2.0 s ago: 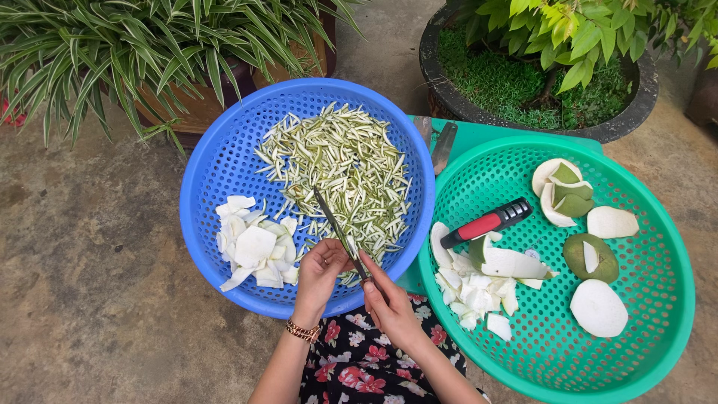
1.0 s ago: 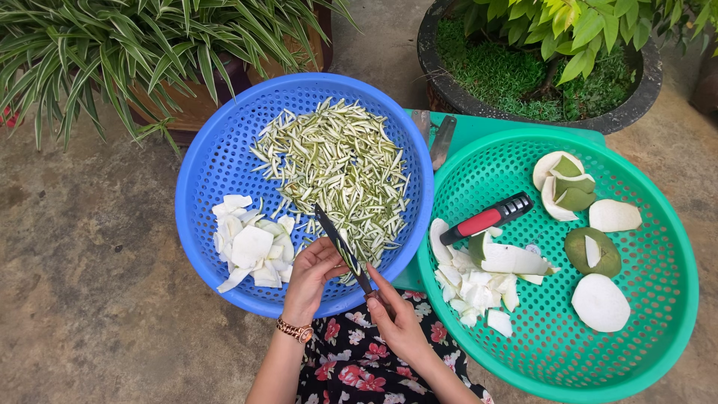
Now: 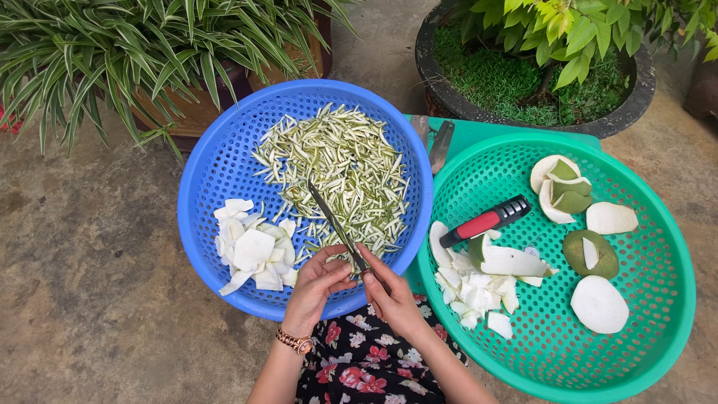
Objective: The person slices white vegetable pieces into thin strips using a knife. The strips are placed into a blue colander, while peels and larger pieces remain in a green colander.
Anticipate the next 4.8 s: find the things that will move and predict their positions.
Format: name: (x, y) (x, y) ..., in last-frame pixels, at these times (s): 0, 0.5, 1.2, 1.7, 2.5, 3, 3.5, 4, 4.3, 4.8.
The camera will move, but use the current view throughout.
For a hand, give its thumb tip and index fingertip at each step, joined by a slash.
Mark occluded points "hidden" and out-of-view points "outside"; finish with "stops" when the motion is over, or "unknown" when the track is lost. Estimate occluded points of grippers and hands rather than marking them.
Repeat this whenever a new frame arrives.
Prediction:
dark-bladed knife with wooden handle: (346, 240) (369, 238) (358, 242) (447, 257) (550, 322) (496, 304) (497, 302) (501, 266) (527, 281) (559, 263)
long curved pomelo peel strip: (509, 261) (509, 261) (509, 261) (509, 261) (498, 250) (496, 242) (506, 246) (555, 267) stops
rectangular white pomelo peel piece: hidden hidden hidden hidden hidden hidden hidden (475, 264) (476, 269) (480, 287)
left hand: (345, 267)/(347, 251) (332, 258)/(338, 251) (349, 238)/(334, 229) (332, 238)/(330, 228) (467, 253)/(453, 221) (459, 252)/(450, 236) (479, 257)/(464, 237) (481, 276)/(476, 258) (481, 279)/(473, 248) (470, 280)/(469, 265)
right hand: (365, 277)/(361, 247) (387, 259)/(371, 246) (372, 282)/(396, 243) (454, 303)/(471, 272) (539, 359)/(555, 330) (492, 356)/(503, 330) (493, 352)/(507, 326) (490, 305)/(500, 289) (507, 306)/(507, 297) (504, 293)/(522, 276)

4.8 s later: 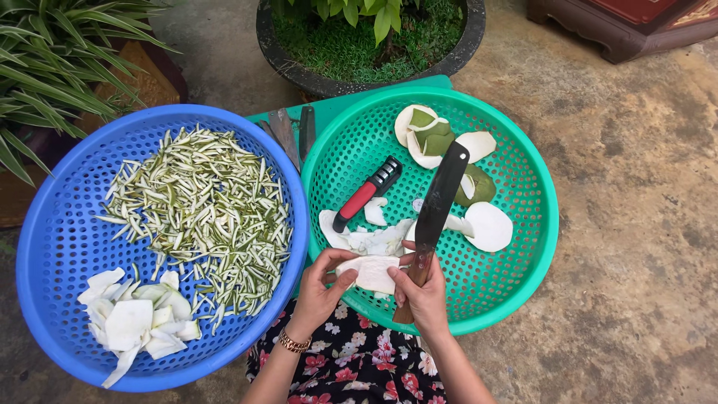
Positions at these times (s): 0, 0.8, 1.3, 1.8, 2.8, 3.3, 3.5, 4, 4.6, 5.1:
dark-bladed knife with wooden handle: (431, 221) (380, 242) (360, 240) (377, 221) (392, 221) (355, 272) (357, 277) (352, 267) (348, 259) (350, 247)
rectangular white pomelo peel piece: (369, 273) (339, 270) (327, 265) (341, 254) (343, 236) (332, 222) (333, 222) (345, 232) (341, 230) (347, 239)
left hand: (355, 272)/(351, 256) (338, 266)/(336, 250) (314, 249)/(321, 247) (340, 281)/(338, 246) (344, 262)/(351, 269) (335, 252)/(334, 254) (334, 254)/(332, 256) (344, 266)/(342, 264) (340, 263)/(334, 266) (351, 274)/(348, 276)
right hand: (392, 270)/(406, 245) (357, 288)/(365, 266) (347, 296)/(356, 266) (362, 273)/(364, 245) (387, 255)/(384, 244) (380, 324)/(380, 292) (383, 331)/(381, 301) (374, 320)/(374, 288) (366, 303)/(378, 262) (368, 289)/(378, 251)

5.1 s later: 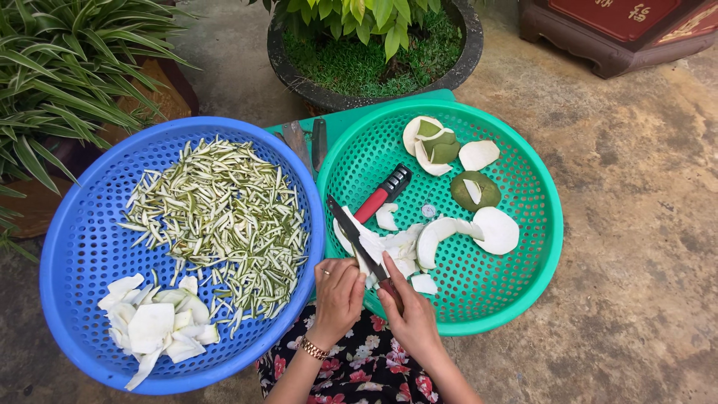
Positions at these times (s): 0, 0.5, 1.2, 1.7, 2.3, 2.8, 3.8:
dark-bladed knife with wooden handle: (361, 249) (361, 262) (350, 258) (351, 250) (356, 281) (354, 264) (361, 239)
rectangular white pomelo peel piece: (358, 241) (355, 249) (357, 251) (355, 255) (347, 254) (358, 256) (362, 241)
left hand: (363, 275)/(359, 277) (342, 258)/(342, 262) (348, 270)/(343, 271) (340, 252)/(339, 247) (326, 252)/(325, 251) (340, 257)/(333, 259) (354, 254)/(350, 256)
right hand: (379, 290)/(389, 252) (378, 301)/(379, 266) (373, 299)/(381, 258) (370, 291)/(372, 256) (374, 323)/(382, 281) (376, 308)/(382, 266) (375, 285)/(388, 243)

